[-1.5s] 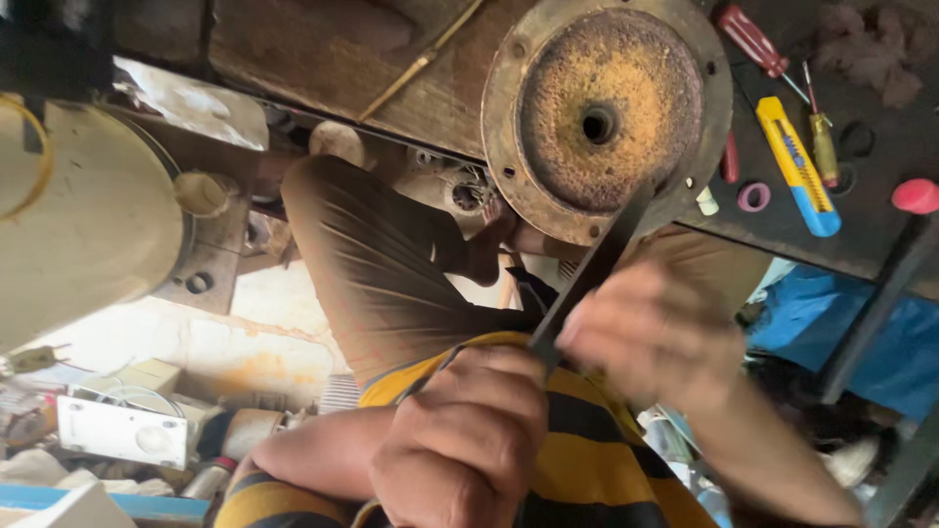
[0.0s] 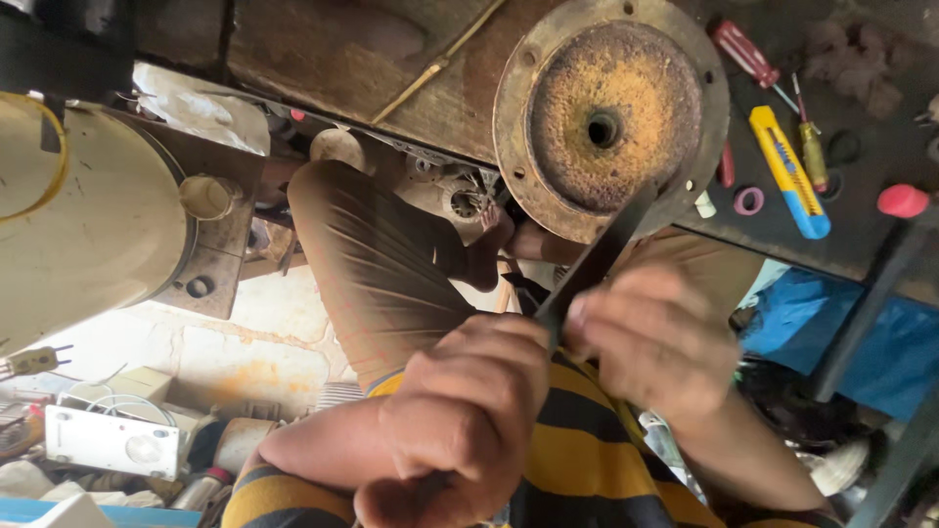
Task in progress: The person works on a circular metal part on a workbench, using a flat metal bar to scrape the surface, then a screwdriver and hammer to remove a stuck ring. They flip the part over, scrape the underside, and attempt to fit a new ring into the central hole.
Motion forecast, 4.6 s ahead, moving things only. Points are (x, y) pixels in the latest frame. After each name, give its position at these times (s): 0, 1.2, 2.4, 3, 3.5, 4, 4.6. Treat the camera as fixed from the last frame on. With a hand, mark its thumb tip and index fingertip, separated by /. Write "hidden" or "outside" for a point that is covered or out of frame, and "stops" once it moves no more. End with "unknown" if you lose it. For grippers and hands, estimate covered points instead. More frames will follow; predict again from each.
flat metal file: (565, 301) (554, 270) (333, 106) (388, 66) (415, 74) stops
small grey seal ring: hidden (649, 173) (757, 282) (782, 271) (682, 158) (795, 212) (748, 231)
left hand: (349, 503)/(459, 449) (389, 408)/(470, 385) (85, 155)/(161, 155) (195, 85)/(242, 75) (277, 92)/(247, 92) (448, 241)/(428, 222) (446, 218)/(427, 207)
right hand: (632, 243)/(611, 242) (647, 171)/(626, 159) (718, 307)/(716, 283) (765, 293)/(744, 268) (667, 177)/(668, 157) (768, 254)/(774, 257) (753, 280)/(741, 254)

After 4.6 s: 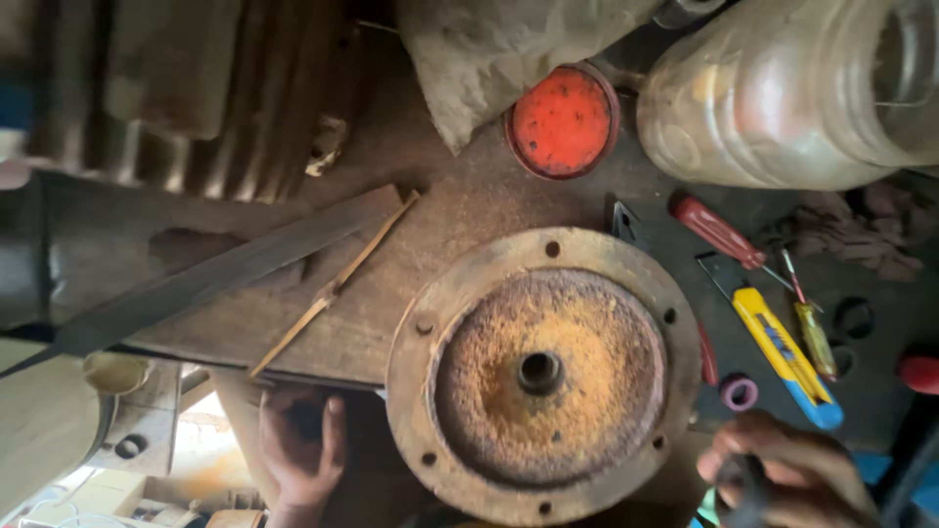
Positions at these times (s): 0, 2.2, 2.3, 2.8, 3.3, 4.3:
rusty circular metal flange: (544, 375) (534, 458) (544, 459) (529, 406) (533, 383) (533, 383)
small grey seal ring: (742, 484) (672, 493) (763, 459) (721, 306) (715, 367) (715, 367)
red-handled screwdriver: (731, 242) hidden hidden (709, 266) outside outside
left hand: (334, 397)/(306, 386) (493, 436)/(473, 416) (467, 427)/(422, 416) (469, 434)/(379, 361) outside outside
right hand: (757, 510)/(737, 463) (673, 480)/(679, 465) (747, 449)/(747, 437) (718, 295)/(743, 265) outside (668, 401)/(690, 386)

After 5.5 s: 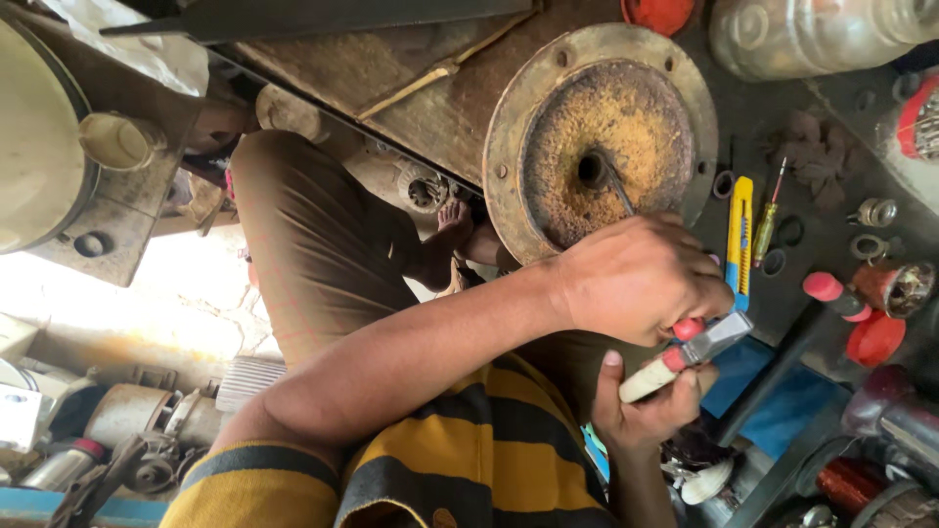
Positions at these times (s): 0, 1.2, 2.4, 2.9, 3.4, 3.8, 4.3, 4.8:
rusty circular metal flange: (599, 154) (599, 154) (599, 154) (599, 154) (604, 165) (578, 169) (591, 164) (591, 164)
red-handled screwdriver: (668, 286) (718, 222) (738, 109) (618, 129) (534, 56) (456, 207) (656, 368) (644, 309)
pliers with red and white handles: (681, 356) (835, 301) (845, 140) (856, 79) (801, 306) (836, 173) (880, 369) (855, 455)
left hand: (682, 334)/(700, 312) (744, 246)/(770, 219) (762, 134)/(777, 66) (735, 94)/(728, 53) (582, 57)/(556, 29) (494, 196)/(476, 220) (684, 450)/(689, 397) (667, 360)/(642, 323)
right hand: (616, 364)/(679, 382) (712, 327)/(838, 298) (786, 244)/(875, 128) (808, 197)/(868, 59) (664, 298)/(808, 310) (735, 167)/(847, 180) (849, 391)/(881, 331) (718, 456)/(796, 429)

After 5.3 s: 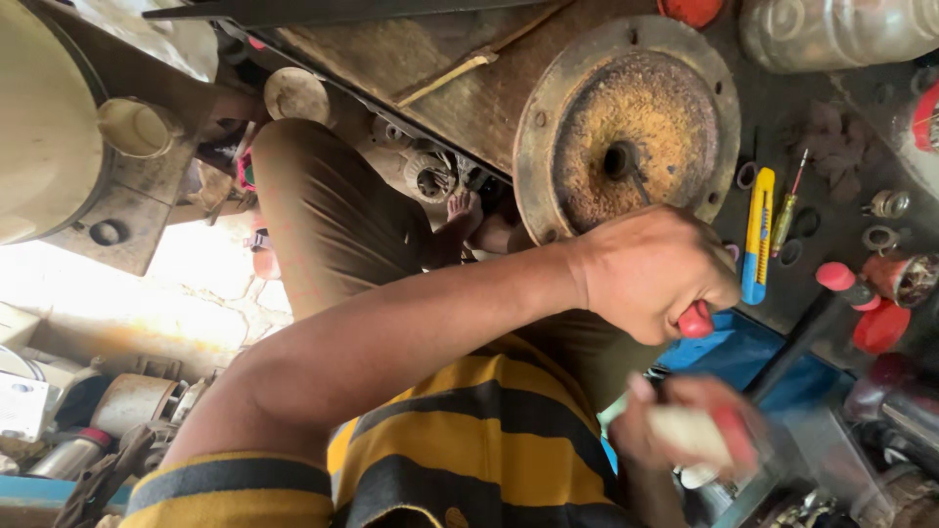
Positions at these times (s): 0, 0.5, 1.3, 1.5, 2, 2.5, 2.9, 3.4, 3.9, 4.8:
rusty circular metal flange: (627, 142) (627, 142) (627, 142) (627, 142) (627, 142) (627, 142) (627, 142) (627, 142) (626, 160) (622, 164)
red-handled screwdriver: (679, 286) (680, 274) (698, 237) (712, 217) (745, 180) (746, 150) (748, 121) (642, 120) (653, 199) (677, 380)
pliers with red and white handles: (729, 437) (685, 342) (767, 322) (780, 271) (879, 233) (917, 197) (873, 130) (935, 107) (817, 288) (934, 320)
left hand: (681, 325)/(689, 303) (687, 307)/(699, 290) (708, 267)/(740, 251) (737, 237)/(762, 219) (799, 194)/(802, 162) (795, 153)/(803, 125) (802, 112)/(806, 87) (753, 90)/(777, 50) (628, 58)/(594, 35) (706, 450)/(694, 398)
right hand: (653, 380)/(777, 451) (622, 360)/(703, 352) (668, 339)/(763, 309) (698, 327)/(796, 273) (757, 298)/(875, 230) (774, 275)/(879, 197) (801, 241)/(894, 152) (823, 197)/(898, 78) (685, 288)/(804, 290) (874, 331)/(894, 274)

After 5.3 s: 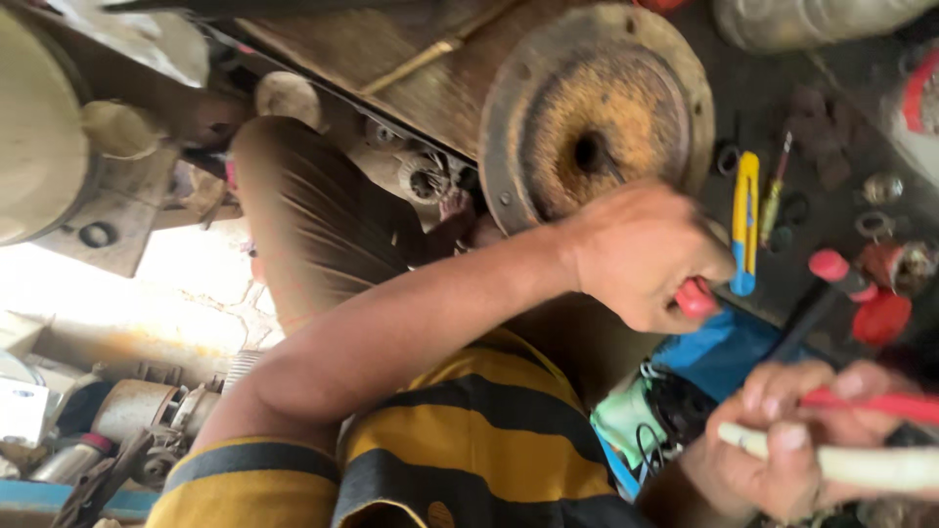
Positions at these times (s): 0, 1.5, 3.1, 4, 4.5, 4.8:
rusty circular metal flange: (596, 132) (596, 132) hidden (620, 130) stops
red-handled screwdriver: (675, 268) (710, 188) hidden (648, 363) (670, 278) (688, 256)
pliers with red and white handles: (873, 440) (776, 256) (760, 304) (887, 296) (896, 400) (827, 453)
left hand: (697, 316)/(675, 283) (758, 223)/(763, 190) unknown
right hand: (800, 414)/(864, 379) (691, 319)/(819, 270) (646, 282)/(778, 300) (793, 280)/outside (752, 377)/(906, 404) (705, 383)/(839, 365)

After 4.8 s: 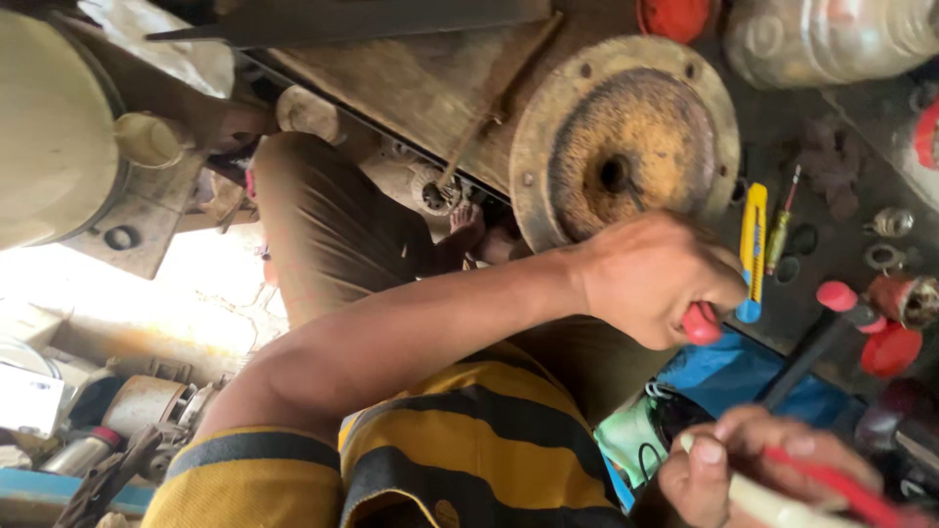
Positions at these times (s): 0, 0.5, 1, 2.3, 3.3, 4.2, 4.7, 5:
red-handled screwdriver: (684, 290) (679, 303) (659, 290) (725, 246) (749, 141) (741, 82) (680, 155) (665, 187)
pliers with red and white handles: (814, 496) (706, 438) (652, 361) (841, 353) (817, 167) (831, 151) (870, 225) (766, 232)
left hand: (692, 328)/(691, 304) (678, 338)/(693, 312) (659, 332)/(665, 313) (757, 285)/(763, 256) (776, 135)/(799, 104) (749, 93)/(746, 66) (660, 189)/(655, 145) (654, 219)/(659, 172)
right hand: (697, 417)/(830, 408) (652, 401)/(687, 412) (616, 371)/(669, 379) (703, 359)/(788, 338) (803, 261)/(914, 176) (811, 271)/(892, 151) (798, 327)/(915, 242) (766, 325)/(805, 221)

